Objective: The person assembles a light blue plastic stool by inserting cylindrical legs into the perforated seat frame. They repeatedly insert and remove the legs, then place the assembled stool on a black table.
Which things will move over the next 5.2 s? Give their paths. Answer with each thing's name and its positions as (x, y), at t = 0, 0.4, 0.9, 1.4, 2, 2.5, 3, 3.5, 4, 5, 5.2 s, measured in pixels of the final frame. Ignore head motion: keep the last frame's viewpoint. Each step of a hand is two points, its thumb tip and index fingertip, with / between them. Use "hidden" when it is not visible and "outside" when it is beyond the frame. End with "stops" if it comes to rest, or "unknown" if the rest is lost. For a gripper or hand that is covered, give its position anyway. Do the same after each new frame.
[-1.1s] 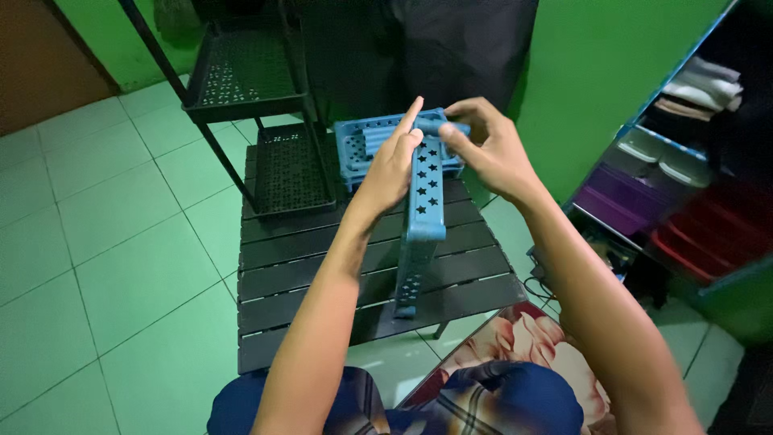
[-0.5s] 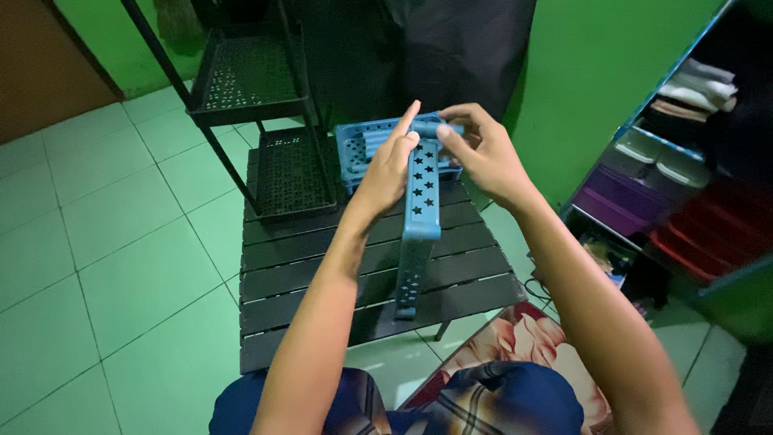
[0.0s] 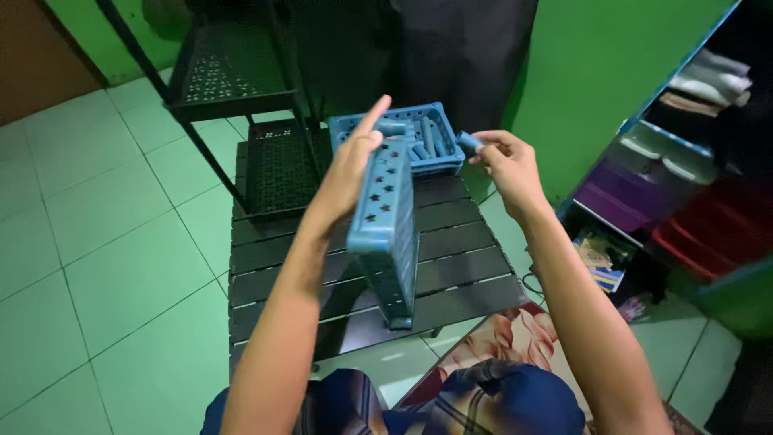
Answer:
empty blue perforated tray: (389, 224) (358, 201) (363, 222) (391, 244) (446, 219) (462, 224) (425, 238) (403, 230) (376, 208) (392, 223) (397, 253)
blue tray holding cylindrical legs: (405, 140) (405, 140) (405, 140) (405, 140) (405, 140) (405, 140) (405, 140) (405, 140) (379, 132) (415, 132) (404, 160)
short blue cylindrical leg: (469, 143) (444, 140) (442, 145) (442, 145) (442, 145) (442, 145) (442, 145) (442, 145) (438, 142) (491, 141) (488, 169)
left hand: (372, 138)/(385, 101) (332, 135)/(350, 99) (310, 144)/(322, 104) (297, 169)/(311, 129) (335, 136)/(340, 135) (360, 205)/(362, 238) (351, 247)/(341, 255) (340, 252)/(330, 260) (336, 247)/(328, 260) (343, 232)/(340, 255) (327, 213)/(323, 228)
right hand: (476, 147)/(472, 136) (450, 147)/(458, 140) (463, 184)/(454, 187) (460, 240)/(447, 222) (542, 226)/(467, 228) (531, 227)/(509, 228) (498, 223)/(487, 219) (480, 208)/(487, 219) (453, 139)/(457, 157) (510, 138)/(512, 171) (505, 165)/(504, 196)

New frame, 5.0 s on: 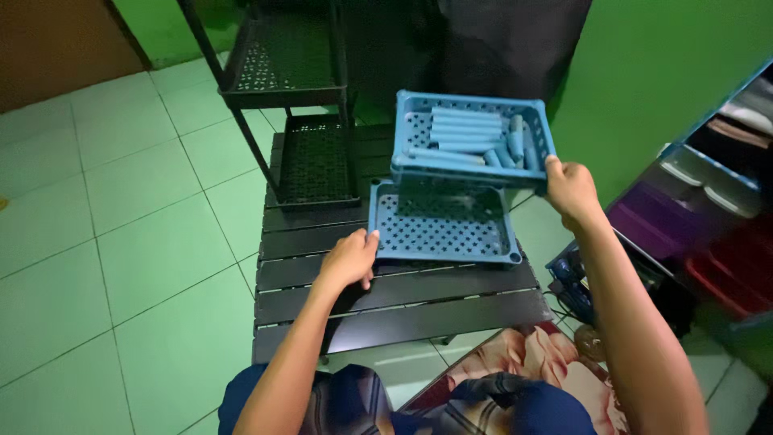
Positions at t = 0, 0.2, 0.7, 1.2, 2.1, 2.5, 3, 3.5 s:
empty blue perforated tray: (442, 226) (445, 256) (445, 256) (453, 277) (453, 273) (452, 266) (449, 261) (444, 256)
blue tray holding cylindrical legs: (471, 140) (461, 165) (446, 213) (451, 218) (451, 218) (446, 212) stops
short blue cylindrical leg: (531, 156) (526, 183) (505, 224) (505, 230) (507, 231) (501, 223) (498, 229) (495, 227)
left hand: (376, 230)/(369, 252) (363, 210)/(355, 224) (364, 222)/(369, 222) (368, 230)/(371, 228) (372, 224)/(375, 213) (371, 219)/(375, 211) (364, 217)/(371, 208) (359, 217)/(365, 209)
right hand: (550, 155)/(548, 187) (543, 181)/(538, 211) (522, 222)/(521, 244) (523, 227)/(521, 247) (523, 210)/(519, 206) (517, 199)/(518, 205) (502, 195)/(501, 178) (494, 196)/(495, 180)

